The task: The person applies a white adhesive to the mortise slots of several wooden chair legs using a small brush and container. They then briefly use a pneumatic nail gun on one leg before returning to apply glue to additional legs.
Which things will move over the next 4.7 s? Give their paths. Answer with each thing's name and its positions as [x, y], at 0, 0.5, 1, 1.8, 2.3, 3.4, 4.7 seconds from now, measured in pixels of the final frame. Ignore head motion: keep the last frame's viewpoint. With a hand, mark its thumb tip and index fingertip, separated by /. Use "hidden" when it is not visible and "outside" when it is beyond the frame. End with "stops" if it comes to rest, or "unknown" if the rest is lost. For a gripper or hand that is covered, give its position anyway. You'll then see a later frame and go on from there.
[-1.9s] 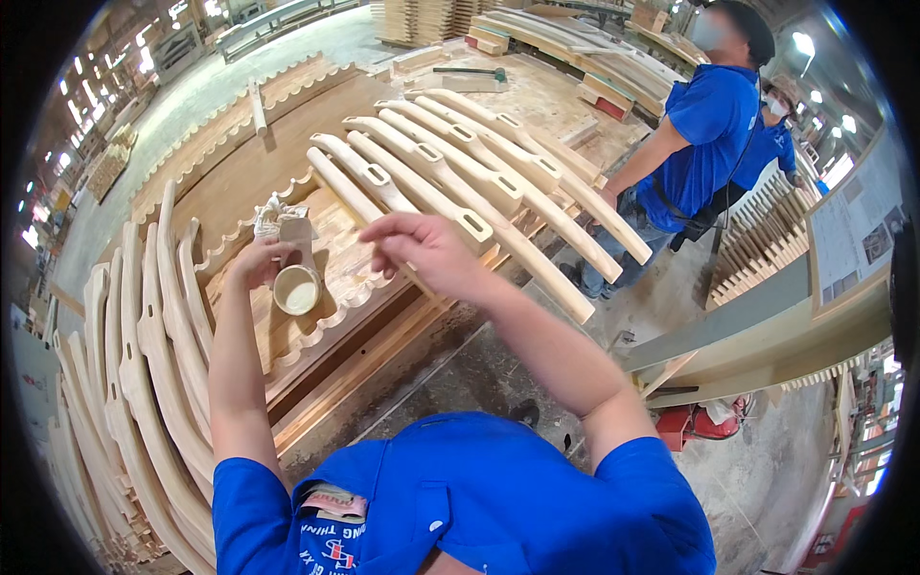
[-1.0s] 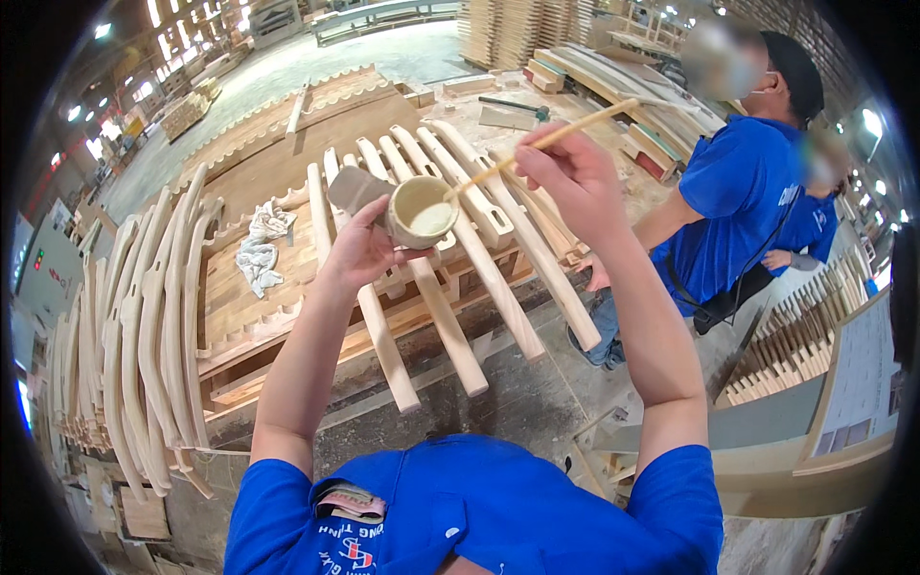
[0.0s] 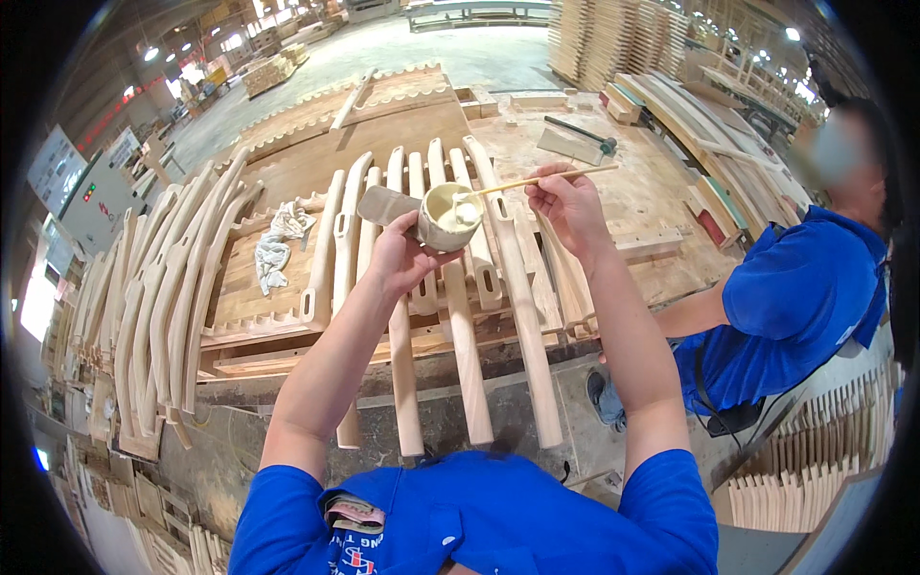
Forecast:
glue cup with flat handle: [448, 217] [459, 207] [455, 207] [403, 226] [381, 244] [425, 237] [408, 270]
thin wooden glue brush: [535, 181] [541, 179] [526, 181] [543, 155] [518, 168] [503, 156] [544, 206]
left hand: [417, 213]/[442, 209] [428, 203]/[447, 200] [423, 207]/[443, 203] [377, 231]/[396, 223] [355, 250]/[377, 238] [393, 240]/[411, 232] [371, 281]/[393, 270]
right hand: [546, 173]/[544, 169] [549, 167]/[547, 178] [542, 172]/[541, 176] [538, 150]/[541, 161] [512, 170]/[514, 169] [500, 146]/[506, 156] [549, 185]/[548, 194]

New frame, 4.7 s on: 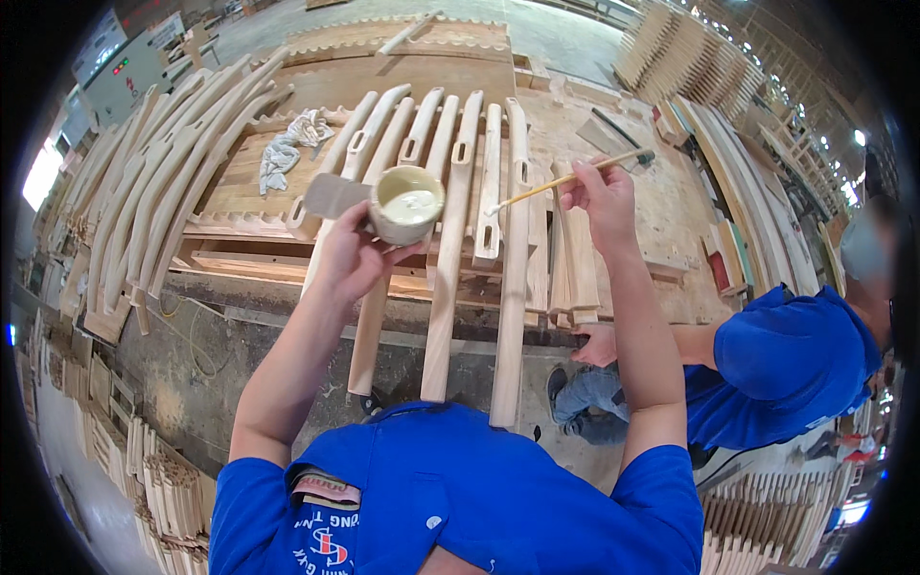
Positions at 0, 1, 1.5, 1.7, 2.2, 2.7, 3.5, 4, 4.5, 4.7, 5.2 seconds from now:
glue cup with flat handle: [407, 204] [350, 232] [384, 210] [408, 204] [395, 173] [421, 159] [329, 204] [316, 214] [318, 209] stops
thin wooden glue brush: [565, 180] [501, 185] [521, 142] [492, 131] [477, 160] [487, 151] [490, 112] [472, 115] [478, 105] [469, 114] [492, 113]
left hand: [366, 203]/[392, 199] [318, 235]/[346, 221] [345, 211]/[369, 205] [364, 200]/[390, 196] [355, 178]/[381, 171] [384, 162]/[405, 155] [299, 216]/[330, 197] [289, 225]/[314, 206] [289, 220]/[317, 202] stops
right hand: [577, 161]/[572, 170] [492, 183]/[509, 193] [500, 153]/[512, 155] [477, 131]/[489, 147] [503, 148]/[501, 149] [511, 141]/[507, 149] [485, 104]/[494, 113] [465, 112]/[476, 114] [468, 99]/[476, 103] [459, 118]/[469, 124] [488, 116]/[496, 117]

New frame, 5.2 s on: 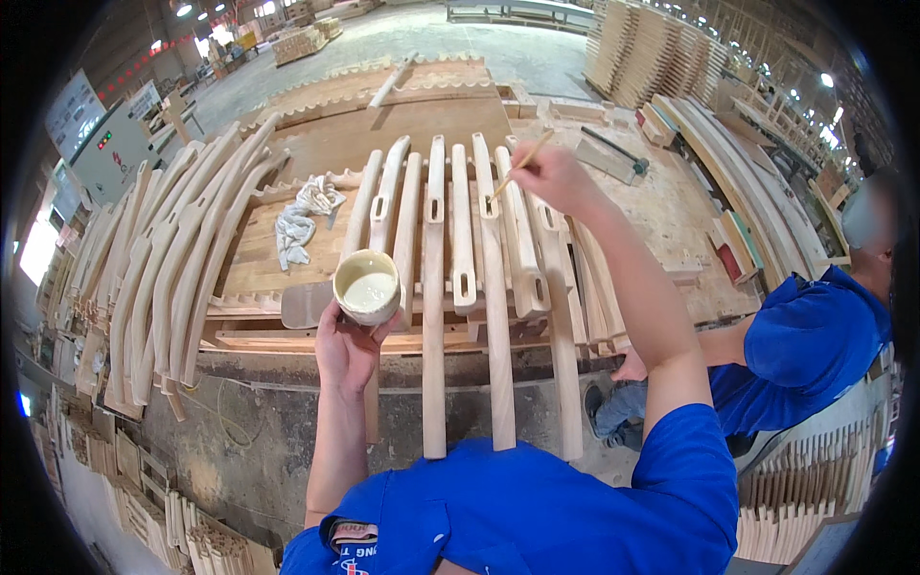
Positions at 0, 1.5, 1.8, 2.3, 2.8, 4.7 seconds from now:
glue cup with flat handle: [367, 287] [432, 281] [426, 272] [441, 268] [383, 275] [389, 258]
thin wooden glue brush: [519, 167] [500, 244] [506, 239] [511, 233] [528, 226] [456, 216]
left hand: [339, 300]/[361, 279] [392, 287]/[420, 273] [388, 279]/[414, 264] [403, 277]/[425, 263] [345, 293]/[368, 274] [350, 265]/[373, 252]
right hand: [516, 171]/[523, 171] [518, 222]/[516, 225] [530, 222]/[528, 226] [531, 212]/[532, 225] [521, 212]/[530, 225] [468, 199]/[470, 203]

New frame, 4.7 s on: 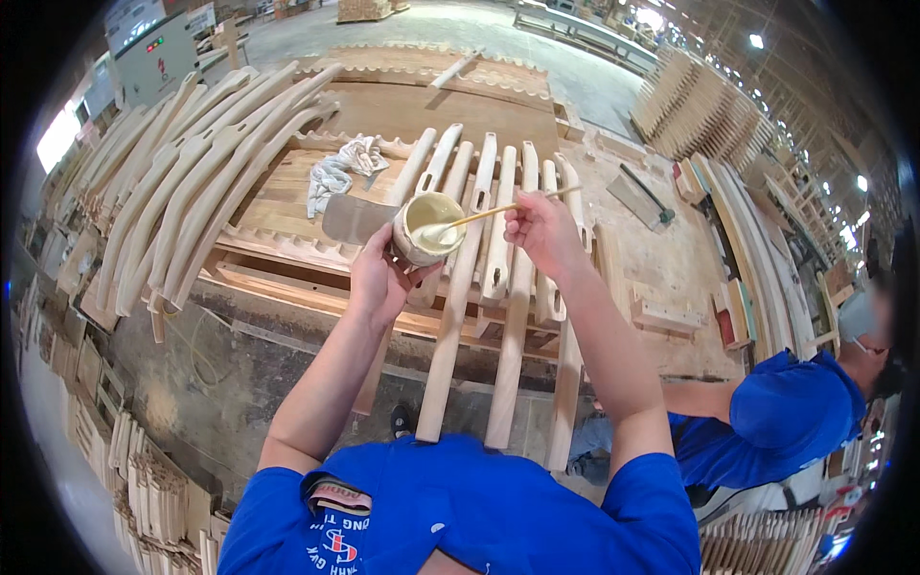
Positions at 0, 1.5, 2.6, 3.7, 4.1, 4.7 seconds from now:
glue cup with flat handle: [428, 229] [389, 249] [416, 272] [400, 246] [407, 242] [348, 259]
thin wooden glue brush: [506, 207] [532, 163] [503, 157] [472, 217] [477, 221] [489, 213]
left hand: [389, 225]/[414, 219] [358, 247]/[386, 239] [390, 273]/[420, 267] [359, 249]/[380, 241] [366, 247]/[390, 233] [311, 272]/[335, 257]
right hand: [521, 194]/[522, 199] [532, 150]/[536, 160] [496, 154]/[502, 160] [491, 198]/[490, 207] [496, 207]/[497, 220] [483, 204]/[490, 215]

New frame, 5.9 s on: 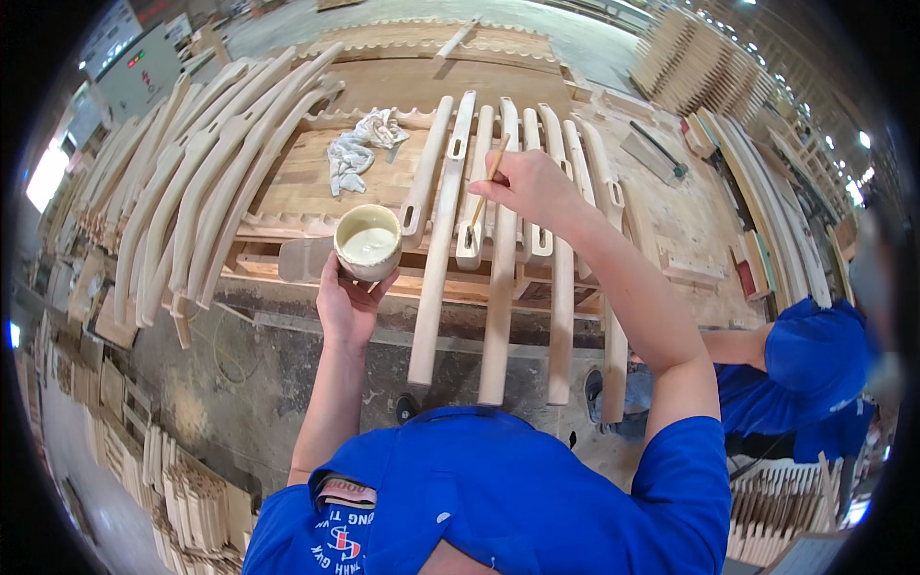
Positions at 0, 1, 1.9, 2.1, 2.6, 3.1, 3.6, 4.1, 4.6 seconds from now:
glue cup with flat handle: [368, 241] [395, 179] [386, 201] [385, 224] [371, 232] [370, 233] [353, 221] [356, 180] [356, 180]
thin wooden glue brush: [489, 184] [471, 153] [505, 111] [493, 109] [474, 112] [479, 109] [473, 114] [498, 128] [614, 294]
long curved wooden chair leg: [440, 241] [440, 241] [440, 241] [440, 241] [440, 241] [440, 241] [440, 241] [440, 241] [447, 219]
left hand: [334, 256]/[354, 238] [357, 179]/[380, 173] [356, 198]/[382, 192] [352, 218]/[381, 213] [341, 226]/[369, 221] [341, 226]/[368, 222] [324, 219]/[348, 214] [334, 167]/[333, 171] [442, 287]/[452, 292]
right hand: [478, 187]/[499, 185] [495, 141]/[494, 148] [503, 101]/[511, 111] [484, 103]/[495, 111] [464, 110]/[473, 116] [472, 102]/[483, 110] [475, 117]/[481, 115] [541, 128]/[533, 127] [637, 318]/[634, 303]

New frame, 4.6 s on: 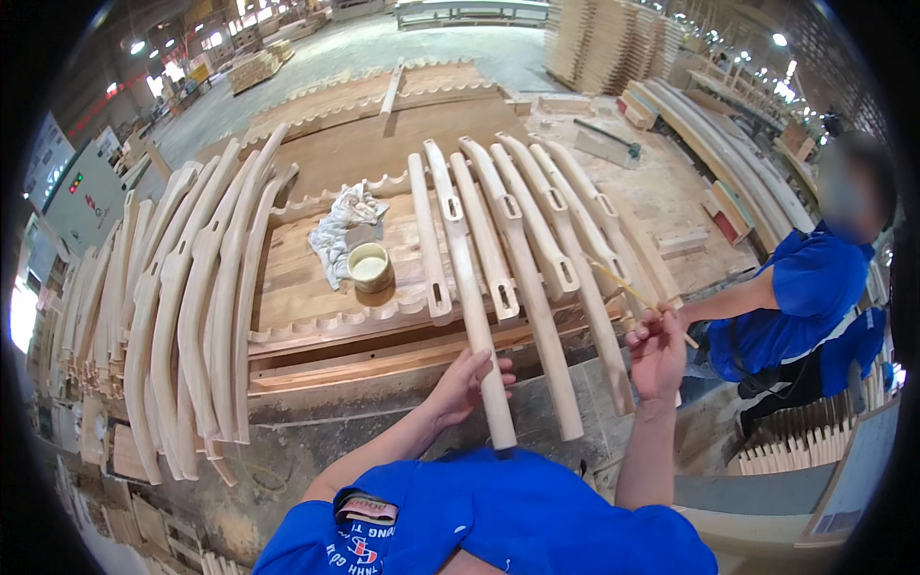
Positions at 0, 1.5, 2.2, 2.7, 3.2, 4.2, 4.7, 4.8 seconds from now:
thin wooden glue brush: [643, 302] [402, 512] hidden hidden [182, 383] [261, 534] [299, 549] [305, 548]
long curved wooden chair leg: [467, 283] outside outside outside [177, 544] [191, 537] [211, 529] [212, 529]
red pneumatic air gun with hose: hidden hidden [148, 408] [148, 408] [155, 392] [207, 510] [245, 520] [250, 520]
left hand: [485, 350]/[492, 350] outside outside outside outside [225, 546]/[225, 548] [249, 544]/[245, 546] [252, 544]/[248, 546]
right hand: [669, 315]/[662, 303] [403, 484]/[371, 485] [176, 534]/[175, 526] [149, 401]/[160, 396] [164, 395]/[162, 381] [227, 518]/[229, 509] [261, 517]/[262, 528] [266, 516]/[268, 528]

